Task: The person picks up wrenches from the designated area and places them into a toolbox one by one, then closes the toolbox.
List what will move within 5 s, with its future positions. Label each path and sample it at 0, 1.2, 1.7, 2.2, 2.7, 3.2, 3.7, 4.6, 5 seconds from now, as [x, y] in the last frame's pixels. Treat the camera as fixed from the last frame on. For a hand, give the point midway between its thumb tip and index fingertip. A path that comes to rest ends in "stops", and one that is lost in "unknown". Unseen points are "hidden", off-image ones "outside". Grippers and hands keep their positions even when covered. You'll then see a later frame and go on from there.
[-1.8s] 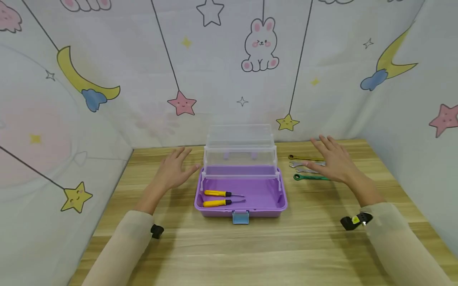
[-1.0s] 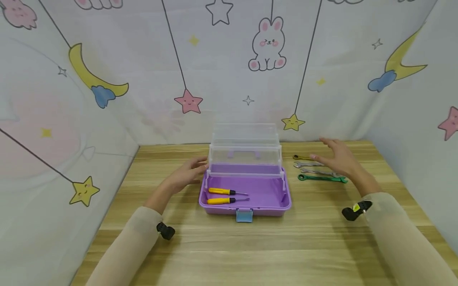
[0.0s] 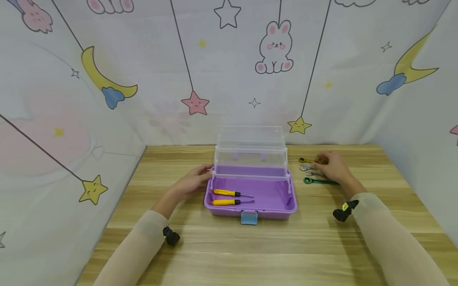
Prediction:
gold ratchet wrench: [317, 161] [314, 162] [314, 162] [315, 161] [315, 161] [315, 157] [308, 143] [277, 151] [264, 157]
right hand: [309, 160] [309, 162] [308, 163] [309, 162] [309, 162] [309, 158] [303, 145] [272, 153] [260, 160]

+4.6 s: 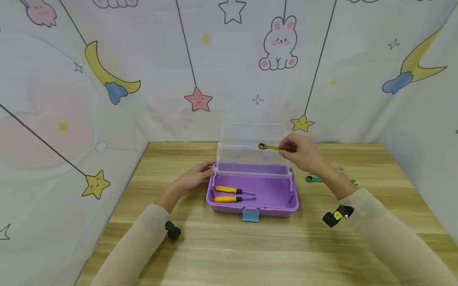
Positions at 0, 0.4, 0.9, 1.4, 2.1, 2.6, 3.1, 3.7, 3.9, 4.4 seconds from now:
gold ratchet wrench: [280, 149] [267, 154] [257, 162] [253, 166] [252, 170] stops
right hand: [275, 151] [263, 157] [251, 164] [248, 167] [248, 168] [247, 167] [249, 166] [274, 168] [285, 165] [303, 161]

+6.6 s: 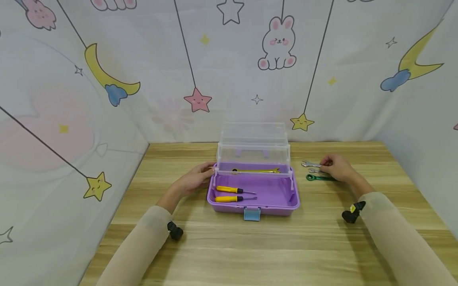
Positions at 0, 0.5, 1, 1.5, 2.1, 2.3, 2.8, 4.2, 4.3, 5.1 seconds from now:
larger silver wrench: [320, 165] [321, 165] [322, 164] [324, 163] [324, 162] [325, 160] [325, 155] [292, 149] [287, 151] [264, 160]
right hand: [315, 166] [315, 167] [316, 165] [317, 163] [318, 163] [319, 162] [319, 156] [287, 152] [283, 153] [260, 161]

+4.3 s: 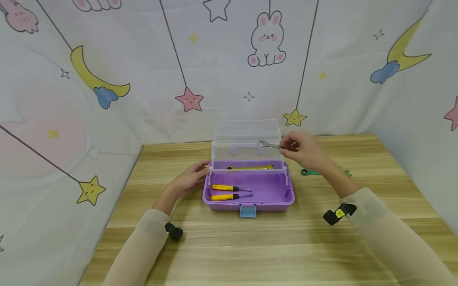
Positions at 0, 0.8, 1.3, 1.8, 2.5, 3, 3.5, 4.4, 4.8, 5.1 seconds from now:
larger silver wrench: [279, 147] [257, 157] [254, 163] stops
right hand: [276, 149] [253, 158] [250, 163] [250, 163] [249, 162] [263, 160] [287, 154] [307, 156] [312, 160] [313, 164]

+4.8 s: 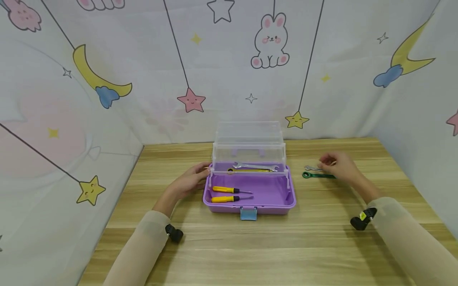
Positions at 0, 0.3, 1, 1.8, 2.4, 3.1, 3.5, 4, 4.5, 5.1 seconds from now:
smaller silver wrench: [320, 168] [320, 169] [321, 169] [321, 169] [320, 172] [322, 169] [319, 163] [312, 152] [293, 149] [269, 153]
right hand: [313, 163] [314, 167] [314, 169] [314, 168] [314, 171] [315, 168] [311, 164] [304, 153] [287, 151] [265, 155]

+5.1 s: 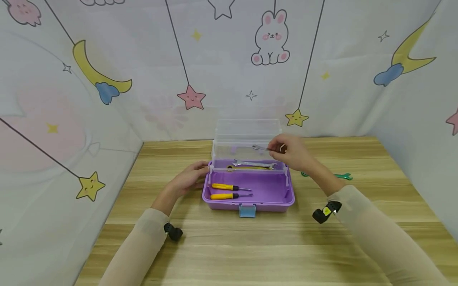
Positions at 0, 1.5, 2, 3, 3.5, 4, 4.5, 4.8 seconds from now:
smaller silver wrench: [269, 149] [248, 160] stops
green ratchet wrench: [339, 176] [339, 176] [339, 176] [339, 176] [339, 176] [322, 175] stops
right hand: [265, 152] [246, 162] [255, 158] [302, 163] [312, 169] [315, 175] stops

